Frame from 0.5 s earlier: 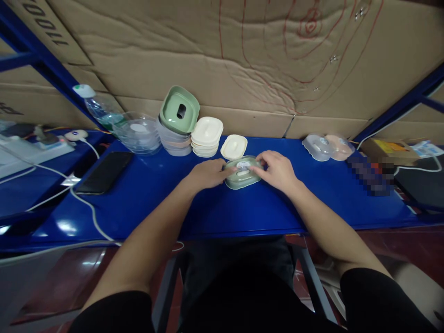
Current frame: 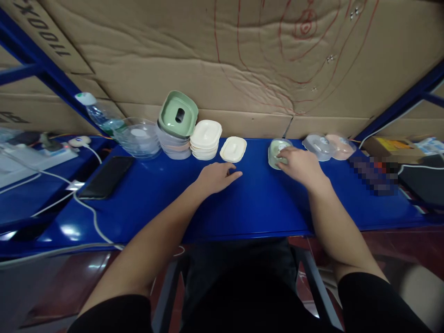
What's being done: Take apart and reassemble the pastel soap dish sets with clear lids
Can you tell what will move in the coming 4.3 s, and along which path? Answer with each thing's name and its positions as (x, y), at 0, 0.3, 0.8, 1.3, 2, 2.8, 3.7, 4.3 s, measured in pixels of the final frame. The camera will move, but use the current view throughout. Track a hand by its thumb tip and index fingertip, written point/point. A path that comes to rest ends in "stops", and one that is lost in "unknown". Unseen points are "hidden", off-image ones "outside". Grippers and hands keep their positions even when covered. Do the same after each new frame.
green soap dish with clear lid: (279, 154) (296, 148) stops
cream soap dish base: (233, 149) (233, 149) (233, 149) (230, 157) (242, 162) (238, 166) (245, 186) (245, 186)
left hand: (241, 173)/(235, 172) (244, 179)/(239, 172) (238, 174)/(236, 161) (239, 177)/(238, 167) (235, 169)/(229, 168) (215, 153)/(212, 140) (174, 133)/(165, 116) (188, 138)/(180, 135)
right hand: (275, 161)/(274, 159) (263, 164)/(262, 146) (259, 165)/(266, 144) (261, 162)/(269, 146) (253, 171)/(251, 161) (253, 172)/(249, 165) (254, 166)/(256, 168) (253, 172)/(251, 167)

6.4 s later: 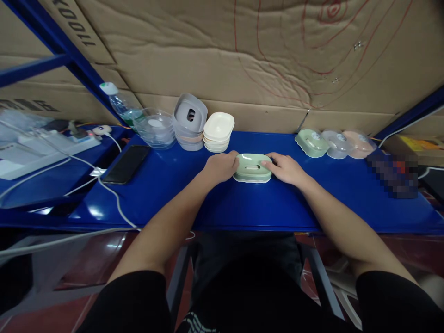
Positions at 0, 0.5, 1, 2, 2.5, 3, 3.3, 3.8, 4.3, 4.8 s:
left hand: (237, 159)/(236, 158) (237, 161)/(235, 158) (203, 125)/(204, 128) (169, 132)/(157, 129) (170, 130)/(155, 129) (171, 130)/(160, 130) (172, 128)/(152, 124) (171, 127)/(141, 116) (171, 126)/(151, 125) (170, 126)/(136, 111)

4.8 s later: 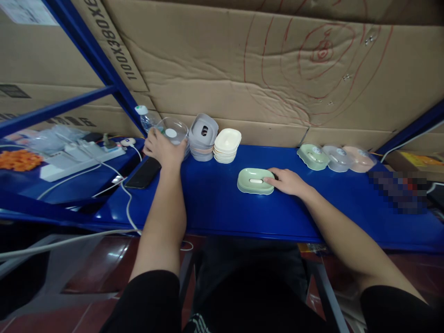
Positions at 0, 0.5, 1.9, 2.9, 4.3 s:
green slotted soap dish insert: (255, 180) (256, 180) (257, 182) (287, 158) (294, 160)
clear soap dish lid: (171, 132) (162, 106) (258, 177) (288, 154) (294, 155)
cream soap dish base: (228, 140) (228, 140) (228, 140) (228, 140) (255, 171)
left hand: (186, 140)/(160, 128) (188, 126)/(160, 112) (251, 167)/(244, 176) (251, 169)/(247, 161) (248, 185)/(249, 180)
right hand: (263, 178)/(265, 174) (264, 175)/(266, 170) (264, 176)/(266, 169) (284, 169)/(287, 155) (275, 170)/(272, 157)

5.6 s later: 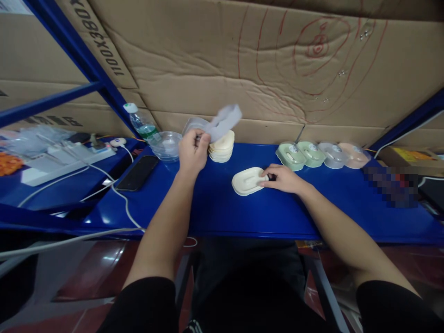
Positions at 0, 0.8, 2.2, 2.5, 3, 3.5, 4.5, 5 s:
cream soap dish base: (249, 180) (250, 193) hidden hidden hidden hidden hidden hidden
gray slotted soap dish insert: (222, 123) (252, 177) (250, 181) stops
left hand: (208, 133)/(205, 138) (243, 174)/(238, 178) (230, 155)/(229, 154) (168, 137)/(161, 132) (177, 144)/(167, 144) (175, 139)/(161, 136) (173, 136)/(158, 134) (179, 148)/(166, 141)
right hand: (260, 183)/(260, 177) (261, 165)/(267, 174) (259, 172)/(263, 173) (259, 173)/(262, 174) stops

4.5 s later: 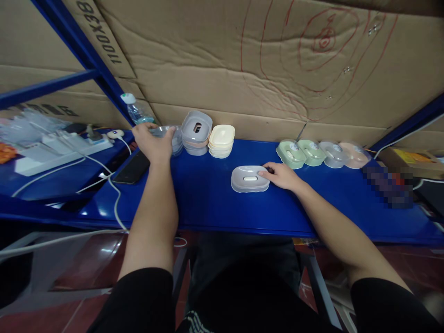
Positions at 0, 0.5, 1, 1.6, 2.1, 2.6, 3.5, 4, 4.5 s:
gray slotted soap dish insert: (250, 179) (249, 179) (250, 178) (251, 179) (251, 179) (249, 179) (255, 169) (255, 167) (254, 164)
clear soap dish lid: (167, 135) (170, 133) (167, 130) (232, 123) (253, 170) (250, 174) (255, 163) (256, 161) (254, 159)
left hand: (172, 130)/(156, 127) (178, 142)/(165, 134) (172, 136)/(166, 137) (207, 126)/(207, 118) (247, 161)/(242, 160) (243, 169)/(239, 175) (246, 164)/(240, 164) (244, 162)/(243, 156) (243, 161)/(241, 156)
right hand: (259, 172)/(261, 172) (259, 173)/(261, 172) (259, 172)/(261, 172) (262, 165)/(266, 149) (262, 161)/(261, 162) (256, 172)/(255, 165) (258, 181)/(257, 163) (258, 174)/(260, 157) (258, 170)/(260, 157)

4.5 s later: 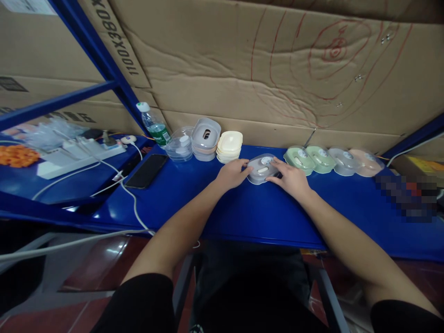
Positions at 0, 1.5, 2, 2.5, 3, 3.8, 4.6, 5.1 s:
gray slotted soap dish insert: (262, 171) (284, 156) stops
clear soap dish lid: (263, 166) (284, 152) stops
cream soap dish base: (230, 142) (230, 142) (230, 142) (231, 143) (243, 141) (258, 186) stops
gray slotted soap dish insert: (206, 134) (206, 134) (206, 134) (206, 134) (206, 134) (206, 134) (206, 125) (268, 162)
left hand: (251, 168)/(249, 162) (257, 182)/(258, 172) (254, 179)/(255, 169) (230, 157)/(228, 150) (233, 154)/(231, 150) (225, 149)/(220, 146) (211, 142)/(205, 140) (249, 163)/(240, 170)
right hand: (266, 177)/(268, 163) (279, 169)/(283, 152) (289, 162)/(293, 161) (270, 181)/(267, 175) (271, 180)/(269, 168) (267, 179)/(269, 173) (267, 182)/(268, 176) (287, 162)/(285, 160)

